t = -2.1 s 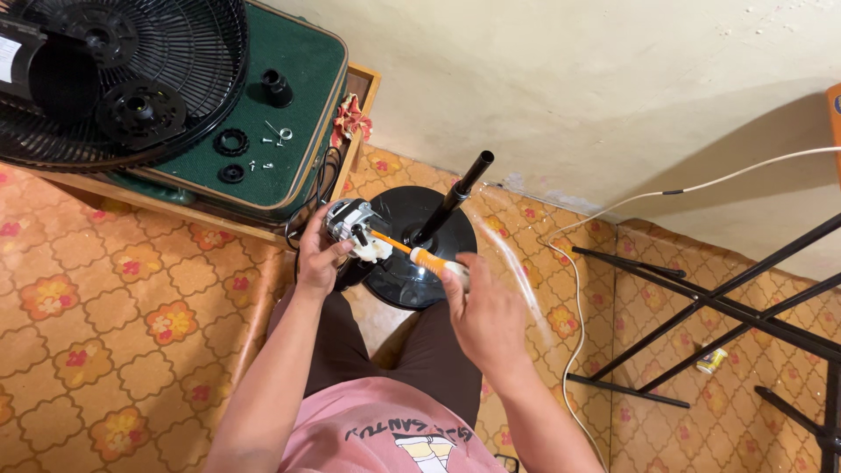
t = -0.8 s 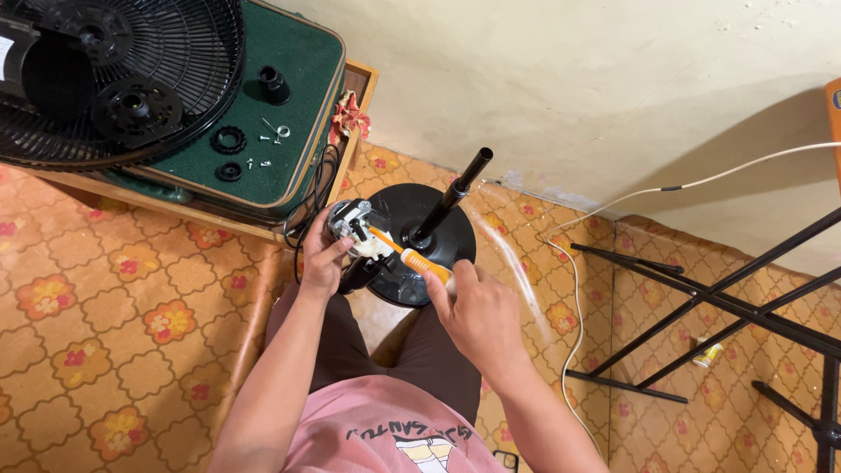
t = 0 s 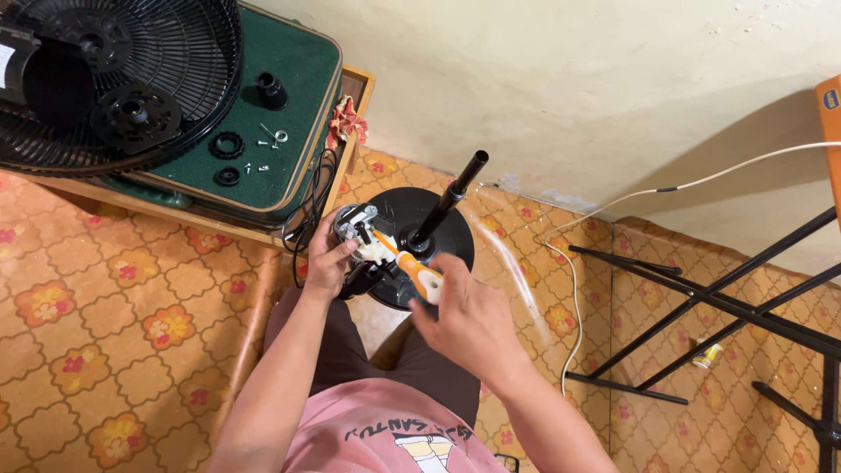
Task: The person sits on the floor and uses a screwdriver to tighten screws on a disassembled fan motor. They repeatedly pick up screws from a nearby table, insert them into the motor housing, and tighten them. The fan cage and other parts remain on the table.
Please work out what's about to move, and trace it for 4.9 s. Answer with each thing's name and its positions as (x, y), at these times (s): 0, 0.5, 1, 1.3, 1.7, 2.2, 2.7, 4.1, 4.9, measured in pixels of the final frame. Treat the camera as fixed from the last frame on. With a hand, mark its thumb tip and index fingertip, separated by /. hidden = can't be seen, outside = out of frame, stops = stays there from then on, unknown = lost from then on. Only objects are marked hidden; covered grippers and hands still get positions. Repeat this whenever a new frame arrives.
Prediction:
fan motor with white gearbox: (363, 234) (366, 234) (377, 229) (390, 227) (395, 225) (408, 224) (415, 210) (439, 185) (414, 201)
orange and white screwdriver: (406, 261) (416, 257) (423, 253) (442, 244) (449, 244) (472, 228) (486, 210) (561, 162) (501, 183)
left hand: (355, 242)/(346, 207) (358, 244)/(351, 207) (371, 238)/(366, 203) (381, 234)/(378, 199) (386, 232)/(384, 199) (399, 229)/(392, 196) (404, 218)/(399, 182) (429, 191)/(424, 155) (402, 204)/(399, 170)
right hand: (414, 302)/(438, 263) (420, 274)/(458, 272) (428, 283)/(458, 261) (442, 271)/(483, 228) (456, 264)/(492, 249) (482, 250)/(517, 227) (498, 258)/(513, 219) (559, 215)/(605, 163) (513, 226)/(533, 181)

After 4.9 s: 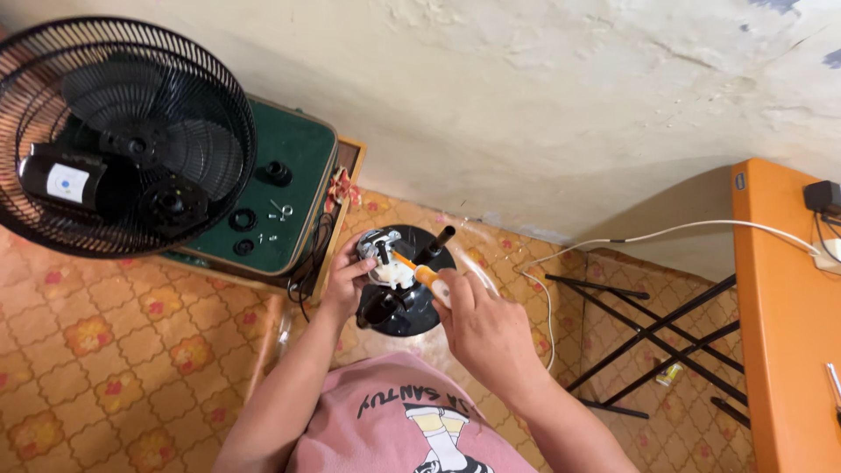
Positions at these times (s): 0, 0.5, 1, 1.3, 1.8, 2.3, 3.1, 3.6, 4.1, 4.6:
fan motor with white gearbox: (384, 258) (377, 252) (378, 252) (376, 253) (371, 251) (373, 250) (361, 251) (361, 252) (355, 253) (353, 254)
orange and white screwdriver: (424, 275) (412, 268) (426, 263) (422, 269) (417, 271) (419, 273) (415, 269) (406, 267) (402, 270) (397, 278)
left hand: (373, 262)/(372, 232) (365, 254)/(366, 226) (367, 258)/(364, 227) (367, 259)/(363, 227) (362, 259)/(356, 224) (365, 259)/(361, 223) (353, 258)/(346, 225) (353, 258)/(347, 225) (347, 261)/(342, 229) (346, 262)/(340, 230)
right hand: (432, 305)/(446, 274) (432, 310)/(432, 279) (427, 295)/(469, 262) (426, 291)/(462, 275) (424, 300)/(455, 278) (424, 298)/(461, 282) (427, 290)/(451, 270) (416, 289)/(433, 270) (413, 297)/(433, 273) (403, 302)/(420, 282)

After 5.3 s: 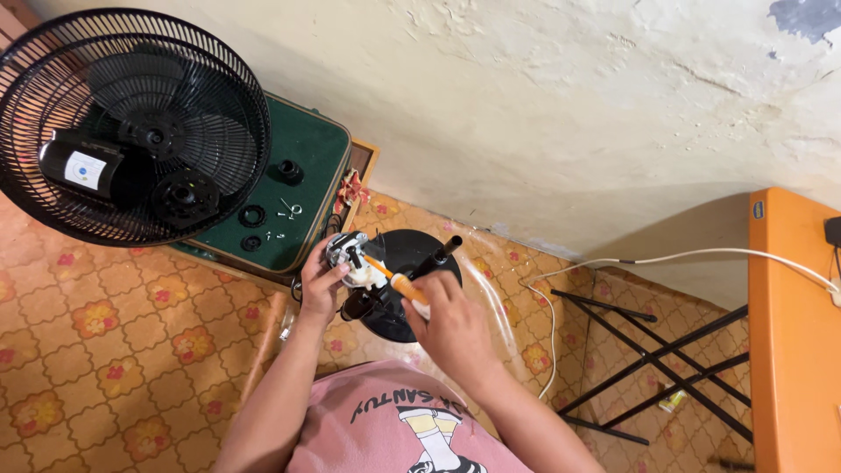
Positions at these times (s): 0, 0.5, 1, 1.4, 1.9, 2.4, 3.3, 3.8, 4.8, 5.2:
left hand: (346, 267)/(340, 235) (327, 264)/(327, 235) (316, 264)/(323, 231) (319, 265)/(324, 232) (322, 255)/(331, 231) (323, 250)/(350, 242) (328, 250)/(354, 241) (337, 252)/(360, 245) (345, 248)/(367, 244) (339, 249)/(357, 242)
right hand: (404, 304)/(419, 289) (422, 297)/(436, 283) (411, 314)/(419, 298) (406, 317)/(414, 301) (414, 309)/(416, 291) (412, 283)/(417, 261) (420, 290)/(402, 274) (420, 293)/(405, 279) (429, 288)/(414, 279) (420, 294)/(419, 270)

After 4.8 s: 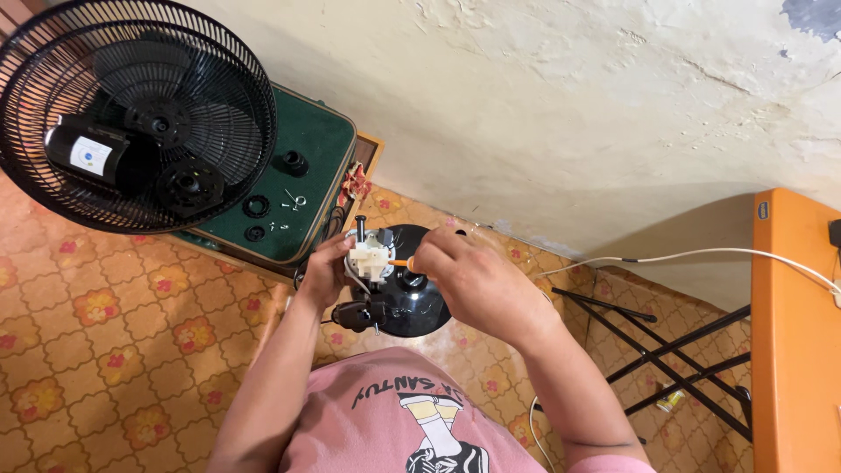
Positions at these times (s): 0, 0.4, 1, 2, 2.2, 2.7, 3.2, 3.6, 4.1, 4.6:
fan motor with white gearbox: (369, 256) (363, 258) (346, 259) (265, 285) (259, 286) (267, 273) (262, 288) (263, 295) (269, 300) (267, 303)
orange and white screwdriver: (413, 264) (414, 267) (447, 245) (326, 182) (323, 175) (304, 162) (303, 171) (302, 172) (325, 167) (315, 169)
left hand: (349, 239)/(371, 236) (344, 240)/(362, 234) (325, 250)/(334, 236) (235, 290)/(238, 271) (227, 292)/(231, 273) (234, 277)/(242, 258) (228, 296)/(236, 275) (230, 302)/(239, 282) (236, 307)/(242, 287) (236, 309)/(242, 290)
right hand: (435, 279)/(422, 269) (426, 285)/(426, 261) (464, 263)/(489, 246) (330, 201)/(342, 189) (333, 197)/(340, 181) (317, 187)/(318, 165) (321, 206)/(326, 179) (320, 203)/(325, 183) (323, 202)/(343, 192) (313, 213)/(315, 172)

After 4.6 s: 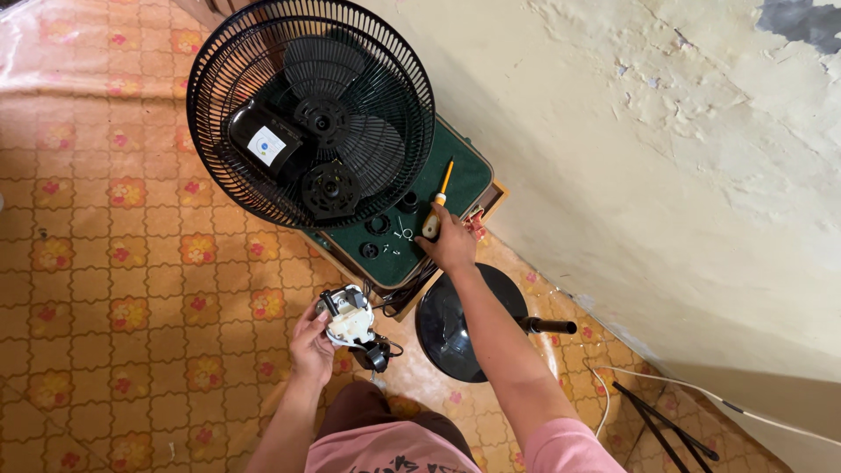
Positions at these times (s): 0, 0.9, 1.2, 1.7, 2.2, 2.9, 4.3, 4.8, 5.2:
fan motor with white gearbox: (348, 318) (346, 318) (345, 319) (345, 321) (345, 324) (347, 325) (455, 299) (473, 303) (474, 308)
small silver screw: hidden hidden hidden hidden hidden (437, 263) (475, 357) (477, 342) (476, 338)
left hand: (321, 315)/(329, 294) (320, 317)/(328, 294) (318, 316)/(328, 296) (319, 317)/(330, 297) (319, 320)/(331, 300) (319, 324)/(331, 300) (437, 301)/(430, 277) (456, 311)/(446, 279) (456, 317)/(446, 281)
right hand: (419, 242)/(436, 203) (412, 268)/(418, 262) (397, 262)/(405, 251) (407, 259)/(412, 251) (397, 263)/(406, 250) (433, 266)/(438, 261) (483, 361)/(487, 352) (481, 348)/(486, 340) (480, 346)/(476, 340)

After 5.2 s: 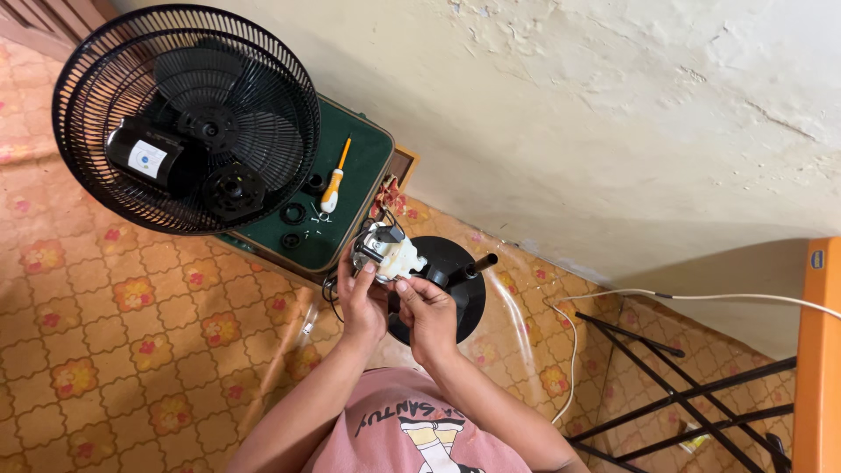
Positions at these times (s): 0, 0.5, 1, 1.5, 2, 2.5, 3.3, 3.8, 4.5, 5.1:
fan motor with white gearbox: (388, 254) (392, 258) (383, 258) (346, 265) (297, 283) (279, 291) (309, 268) (364, 258) (370, 264) (368, 265)
orange and white screwdriver: (336, 175) (336, 175) (336, 175) (336, 175) (336, 175) (341, 175) (406, 204) (431, 306) (423, 319) (426, 320)
left hand: (371, 264)/(358, 238) (374, 269)/(357, 243) (365, 268)/(353, 248) (324, 273)/(320, 258) (276, 295)/(273, 280) (255, 304)/(252, 290) (286, 278)/(282, 262) (342, 261)/(336, 244) (351, 269)/(344, 250) (351, 270)/(342, 252)
right hand: (402, 285)/(399, 281) (399, 285)/(401, 288) (389, 286)/(388, 291) (389, 288)/(390, 293) (355, 209)/(358, 214) (337, 187)/(348, 197) (421, 223)/(417, 223) (460, 329)/(465, 310) (448, 342)/(452, 319) (447, 342)/(451, 319)

